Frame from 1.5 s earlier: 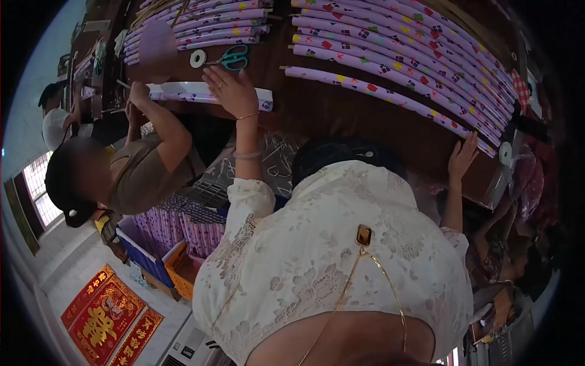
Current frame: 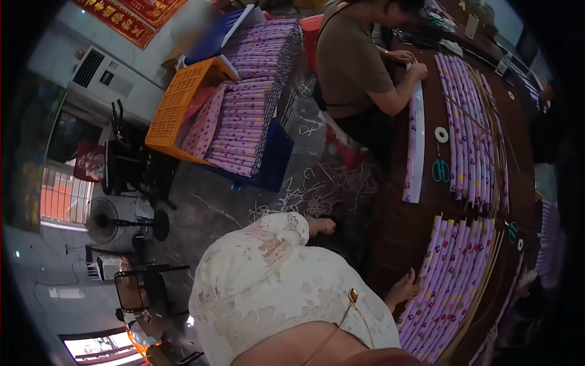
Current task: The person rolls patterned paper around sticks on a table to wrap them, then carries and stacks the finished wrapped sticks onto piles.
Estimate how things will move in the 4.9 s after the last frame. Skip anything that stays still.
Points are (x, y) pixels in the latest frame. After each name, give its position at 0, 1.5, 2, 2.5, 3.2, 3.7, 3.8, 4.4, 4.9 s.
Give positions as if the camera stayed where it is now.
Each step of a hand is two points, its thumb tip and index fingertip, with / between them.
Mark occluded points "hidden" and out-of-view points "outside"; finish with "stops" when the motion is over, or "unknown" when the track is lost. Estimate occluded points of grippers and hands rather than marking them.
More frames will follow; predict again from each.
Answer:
left hand: (333, 233)/(333, 232) (312, 170)/(314, 170) (357, 151)/(356, 151) (378, 173)/(379, 171) (429, 163)/(430, 165) (434, 152)/(433, 154) (438, 150)/(437, 153) (456, 149)/(452, 152) (457, 142)/(455, 148)
right hand: (409, 274)/(414, 269) (491, 142)/(492, 142) (499, 169)/(501, 169) (480, 172)/(482, 182) (481, 177)/(483, 183) (515, 174)/(518, 175) (505, 181)/(508, 183) (462, 188)/(457, 194) (457, 184)/(457, 187)

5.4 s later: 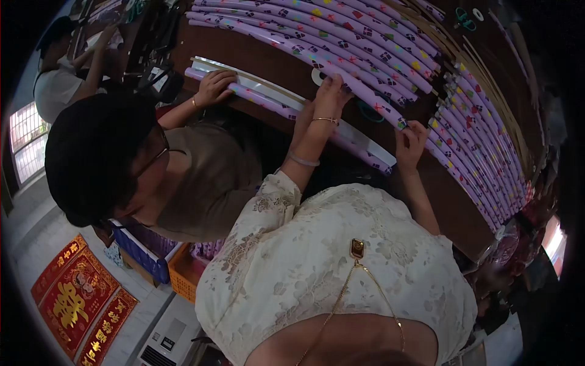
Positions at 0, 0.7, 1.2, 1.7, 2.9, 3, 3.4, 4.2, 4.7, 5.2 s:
purple patterned wrapped stick: (309, 59) (308, 61) (310, 64) (308, 65) (304, 75) (307, 78) (314, 83) stops
left hand: (337, 72)/(346, 69) (335, 79)/(342, 76) (336, 80)/(341, 77) (351, 94)/(341, 80) (340, 101)/(340, 93) (339, 102)/(339, 96) (338, 101)/(339, 100) (331, 95)/(344, 93) (363, 110)/(367, 108) (366, 110)/(363, 105)
right hand: (398, 130)/(403, 130) (384, 128)/(393, 116) (383, 130)/(392, 118) (382, 130)/(390, 119) (395, 150)/(402, 139) (394, 153)/(400, 142) (394, 154)/(400, 144) (398, 155)/(406, 144) (399, 151)/(406, 143) (402, 107)/(407, 97)

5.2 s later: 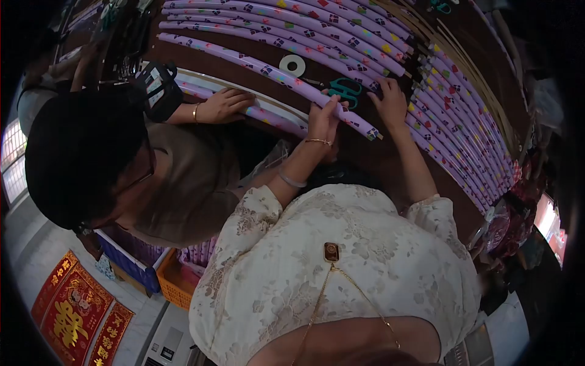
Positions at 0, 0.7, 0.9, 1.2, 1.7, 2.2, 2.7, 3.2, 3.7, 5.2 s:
purple patterned wrapped stick: (279, 75) (267, 81) (264, 86) (261, 91) (262, 91) (271, 95) (270, 95) (261, 92) (254, 90) (240, 79)
purple patterned wrapped stick: (282, 43) (280, 66) (276, 69) (273, 73) (272, 74) (273, 78) (273, 78) (272, 77) (268, 73) (257, 61)
purple patterned wrapped stick: (287, 35) (287, 35) (287, 35) (287, 35) (287, 35) (287, 35) (287, 35) (286, 41) (283, 56) (274, 45)
left hand: (333, 96)/(330, 92) (320, 99)/(323, 96) (316, 101)/(321, 99) (318, 114)/(324, 101) (317, 114)/(322, 94) (316, 109)/(322, 94) (317, 110)/(322, 96) (318, 112)/(320, 99) (315, 111)/(321, 103) (326, 102)/(328, 97)
right hand: (374, 92)/(379, 81) (366, 128)/(370, 113) (361, 136)/(367, 118) (361, 145)/(363, 127) (363, 152)/(360, 132) (368, 157)/(373, 125) (379, 130)/(379, 117) (381, 100)/(385, 87) (360, 139)/(366, 125) (357, 134)/(365, 116)

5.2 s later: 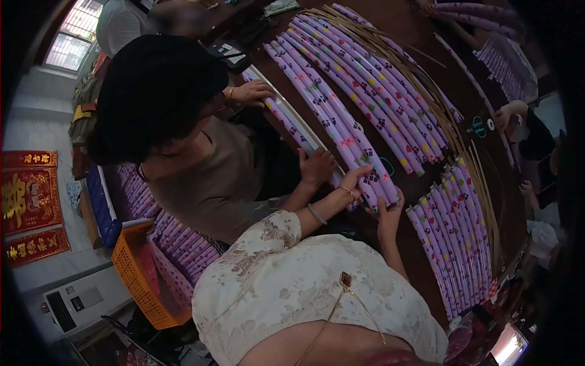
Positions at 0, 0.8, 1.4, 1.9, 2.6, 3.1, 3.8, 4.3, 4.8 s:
purple patterned wrapped stick: (322, 116) (325, 115) (396, 100) (229, 273) (195, 283) (160, 253) (140, 206) (147, 203) (145, 206)
purple patterned wrapped stick: (333, 113) (335, 111) (408, 97) (233, 258) (195, 276) (160, 247) (141, 201) stops
purple patterned wrapped stick: (344, 110) (346, 108) (418, 91) (237, 224) (198, 263) (166, 234) (142, 195) stops
left hand: (370, 166)/(372, 164) (311, 98)/(323, 95) (418, 109)/(419, 104) (246, 314)/(234, 279) (185, 273)/(188, 265) (157, 238)/(160, 232) (134, 205)/(137, 201) (136, 207)/(141, 206) (139, 198)/(133, 197)
right hand: (384, 196)/(393, 188) (394, 189)/(397, 185) (423, 229)/(419, 222) (397, 252)/(397, 241) (263, 282)/(269, 270) (198, 263)/(210, 252) (159, 181)/(164, 174) (153, 175)/(157, 172) (152, 186)/(154, 176)

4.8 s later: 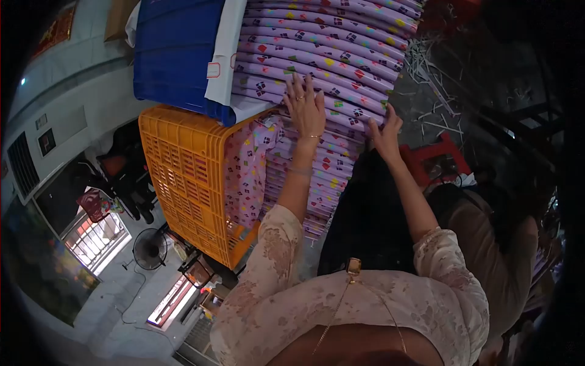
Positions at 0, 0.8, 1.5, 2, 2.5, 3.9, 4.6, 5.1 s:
left hand: (323, 94)/(308, 75) (313, 100)/(298, 81) (350, 237)/(344, 226) (372, 279)/(377, 270) (399, 346)/(404, 343) (462, 321)/(463, 317) (457, 320)/(457, 317) (457, 321)/(459, 317)
right hand: (375, 117)/(392, 104) (398, 116)/(394, 116) (383, 218)/(380, 210) (379, 295)/(379, 289) (413, 340)/(411, 336) (433, 335)/(437, 336) (448, 323)/(451, 324) (441, 331)/(446, 331)

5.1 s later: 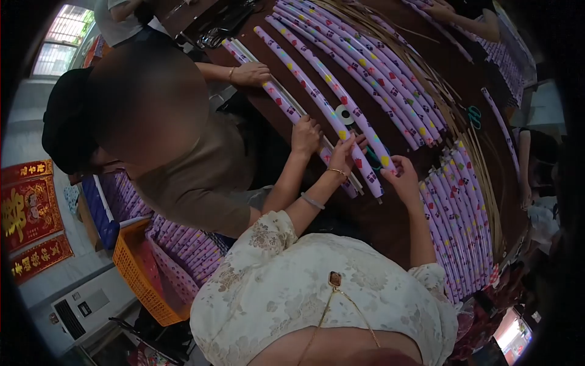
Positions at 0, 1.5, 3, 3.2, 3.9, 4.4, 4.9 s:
purple patterned wrapped stick: (323, 103) (321, 106) (337, 112) (340, 112) (348, 111) (347, 109) (352, 119)
purple patterned wrapped stick: (338, 90) (334, 102) (347, 106) (348, 105) (348, 107) (345, 106) (348, 112)
purple patterned wrapped stick: (360, 77) (363, 74) (360, 105) (361, 105) (356, 103) (352, 101) (354, 106)
left hand: (351, 135)/(355, 132) (358, 146)/(357, 142) (372, 141)/(367, 136) (373, 141)/(369, 135) (326, 94)/(337, 96) (326, 76)/(337, 74) (334, 88)/(336, 85)
right hand: (387, 172)/(395, 160) (423, 141)/(429, 130) (400, 188)/(399, 162) (417, 181)/(402, 166) (414, 179)/(404, 167) (419, 176)/(405, 167) (415, 184)/(407, 176)

